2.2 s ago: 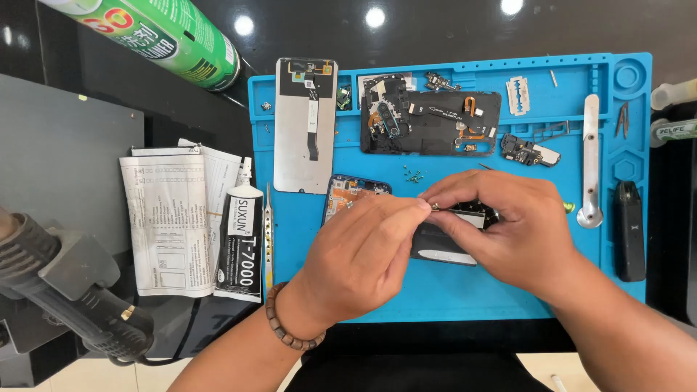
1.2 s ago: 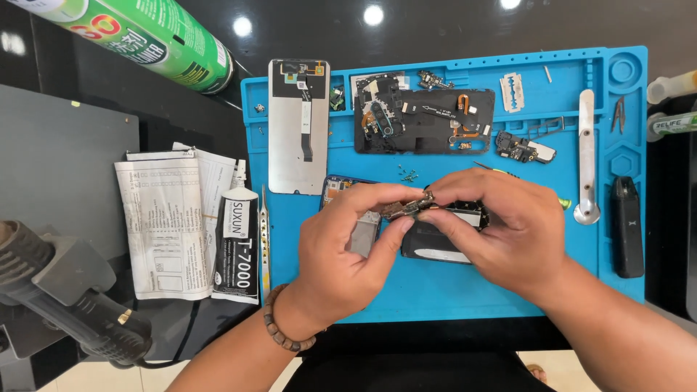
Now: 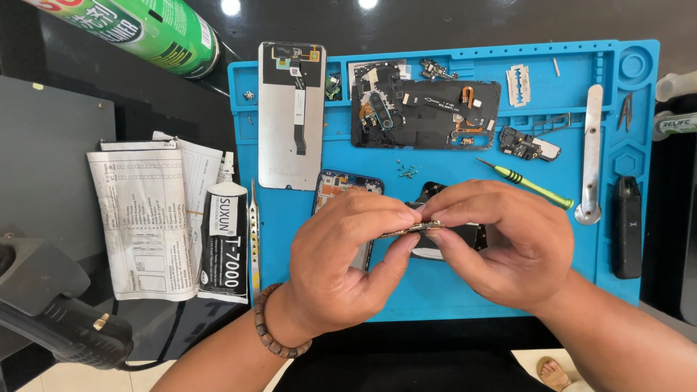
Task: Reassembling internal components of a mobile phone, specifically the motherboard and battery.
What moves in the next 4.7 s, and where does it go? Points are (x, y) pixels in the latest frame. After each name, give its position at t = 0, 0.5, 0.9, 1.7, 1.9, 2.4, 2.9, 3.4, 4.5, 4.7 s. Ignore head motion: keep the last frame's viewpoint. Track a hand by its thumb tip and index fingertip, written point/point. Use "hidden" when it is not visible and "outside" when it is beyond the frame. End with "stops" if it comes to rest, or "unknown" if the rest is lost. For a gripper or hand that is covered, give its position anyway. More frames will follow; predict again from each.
phone motherboard: (409, 229) (409, 232) (409, 233) (393, 229) (390, 222) (377, 209) (440, 253) (456, 229) (366, 167) (376, 171)
left hand: (415, 236)/(409, 219) (417, 239)/(409, 222) (413, 236)/(409, 227) (404, 233)/(398, 221) (403, 230)/(396, 215) (385, 214)/(371, 193) (440, 274)/(440, 267) (439, 253)/(435, 234) (371, 183)/(348, 158) (374, 187)/(350, 148)
right hand: (430, 229)/(439, 220) (430, 231)/(438, 222) (428, 235)/(436, 225) (420, 238)/(429, 225) (415, 234)/(424, 220) (413, 227)/(422, 219) (479, 235)/(480, 230) (488, 225)/(492, 211) (505, 162)/(502, 150) (497, 158)/(494, 147)

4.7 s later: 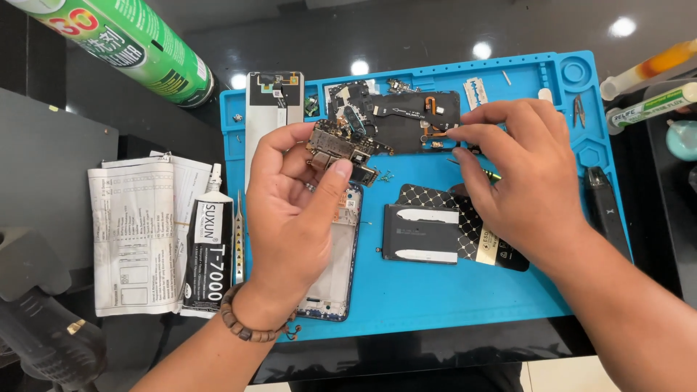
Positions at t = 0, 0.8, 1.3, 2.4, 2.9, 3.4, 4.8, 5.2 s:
phone motherboard: (343, 152) (359, 171) (360, 171) (378, 177) (379, 182) (382, 183) (386, 206) (390, 211)
tiny black camera module: hidden (437, 126) (430, 127) (445, 166) (448, 167) (444, 174) (423, 189) (419, 197)
left hand: (342, 166)/(318, 133) (357, 181)/(339, 158) (359, 183)/(340, 158) (372, 186)/(364, 139) (374, 187)/(370, 135) (379, 193)/(367, 146) (402, 209)/(398, 198) (404, 214)/(403, 204)
right hand: (462, 146)/(455, 133) (430, 143)/(441, 142) (442, 136)/(444, 147) (454, 165)/(438, 156) (457, 166)/(450, 161) (451, 175)/(445, 165) (431, 199)/(429, 188) (426, 203)/(427, 197)

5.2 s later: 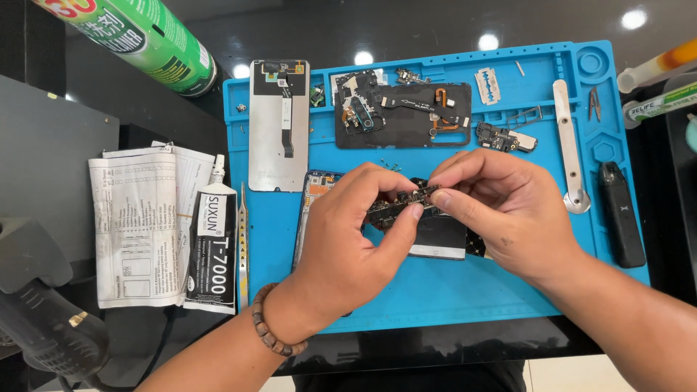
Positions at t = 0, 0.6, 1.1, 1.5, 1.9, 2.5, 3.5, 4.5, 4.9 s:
phone motherboard: (400, 205) (397, 210) (388, 213) (428, 217) (404, 189) (420, 218) (347, 144) (298, 135) (270, 116)
tiny black camera module: (429, 191) (425, 198) (417, 203) hidden hidden hidden hidden hidden hidden
left hand: (415, 208)/(414, 197) (413, 207)/(408, 205) (407, 205)/(398, 209) (400, 206)/(411, 171) (394, 194)/(392, 165) (399, 211)/(404, 206) (341, 160)/(325, 139) (294, 142)/(279, 124) (265, 133)/(246, 113)
right hand: (437, 197)/(437, 190) (434, 206)/(434, 196) (419, 225)/(414, 193) (450, 196)/(446, 205) (458, 190)/(447, 165) (441, 228)/(430, 215) (499, 125)/(501, 102) (512, 154)/(491, 141) (495, 157)/(495, 119)

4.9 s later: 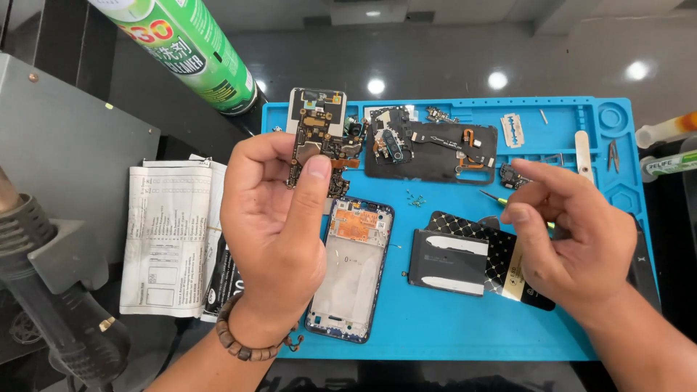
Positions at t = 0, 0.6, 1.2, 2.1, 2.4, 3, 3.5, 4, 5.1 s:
phone motherboard: (322, 150) (430, 218) (462, 262) (468, 275) (471, 284) (468, 272) (466, 279) (452, 247) (435, 213)
tiny black camera module: hidden hidden hidden (460, 301) (463, 308) (469, 299) (477, 305) (504, 267) hidden
left hand: (317, 165)/(300, 146) (423, 226)/(416, 211) (460, 253)/(469, 236) (473, 261)/(483, 244) (475, 266)/(484, 253) (469, 258)/(477, 240) (459, 267)/(467, 254) (441, 249)/(437, 241) (430, 229)/(416, 192)
right hand: (521, 202)/(523, 166) (477, 253)/(471, 196) (469, 296)/(470, 282) (468, 306)/(471, 291) (469, 305)/(473, 303) (479, 299)/(485, 303) (479, 307)/(494, 313) (500, 279)/(525, 276) (470, 239)/(461, 232)

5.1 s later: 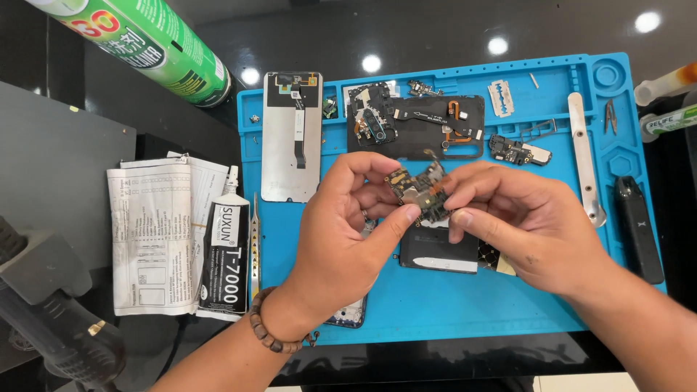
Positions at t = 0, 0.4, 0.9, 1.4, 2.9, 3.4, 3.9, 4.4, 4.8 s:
phone motherboard: (420, 192) (440, 183) (436, 193) stops
oblong camera lens cover: (374, 124) (374, 124) (377, 142) (369, 145) (400, 176) (409, 180) (414, 180) stops
left hand: (415, 209)/(398, 172) (367, 149)/(363, 108) (362, 148)/(378, 124) (368, 160)/(369, 140) (389, 192)/(388, 164) (398, 194)/(401, 177) (402, 199)/(399, 181) stops
right hand: (459, 216)/(450, 210) (475, 198)/(471, 192) (472, 205)/(466, 201) (475, 200)/(468, 193) (469, 197)/(464, 188) (463, 199)/(461, 194) (461, 198)/(459, 193) (464, 203)/(459, 196) (467, 207)/(464, 200)

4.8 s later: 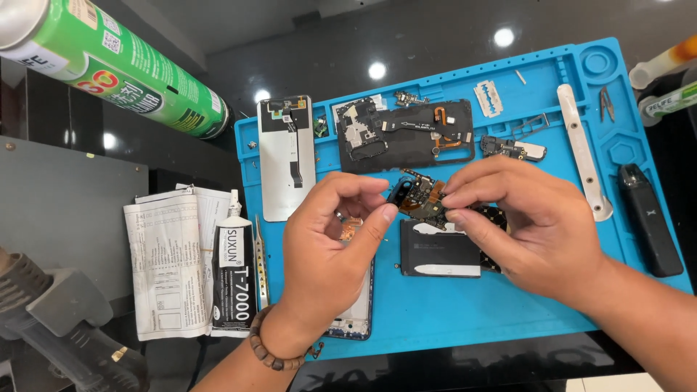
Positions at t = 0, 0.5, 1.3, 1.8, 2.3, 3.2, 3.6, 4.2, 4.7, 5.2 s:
phone motherboard: (424, 197) (432, 249) (438, 291) (436, 195) (435, 195) (371, 194) (372, 200) (395, 230) (403, 236) (397, 241)
oblong camera lens cover: (400, 194) hidden hidden (356, 186) (336, 163) stops
tiny black camera module: hidden hidden hidden hidden hidden (450, 220) (446, 218) (440, 222) (434, 225) (428, 234)
left hand: (390, 207)/(385, 190) (385, 251)/(405, 243) (406, 319)/(414, 303) (339, 198)/(344, 184) (345, 171)/(339, 152) (383, 217)/(361, 153) (384, 218)/(368, 179) (414, 233)/(407, 212) (421, 242)/(418, 216) (417, 241)/(417, 232)
right hand: (455, 212)/(451, 205) (484, 276)/(470, 265) (486, 316)/(473, 291) (468, 208)/(474, 201) (475, 209)/(474, 198) (461, 226)/(455, 214) (451, 223)/(442, 210) (449, 226)/(447, 219) (442, 230)/(447, 214) (437, 238)/(440, 227)

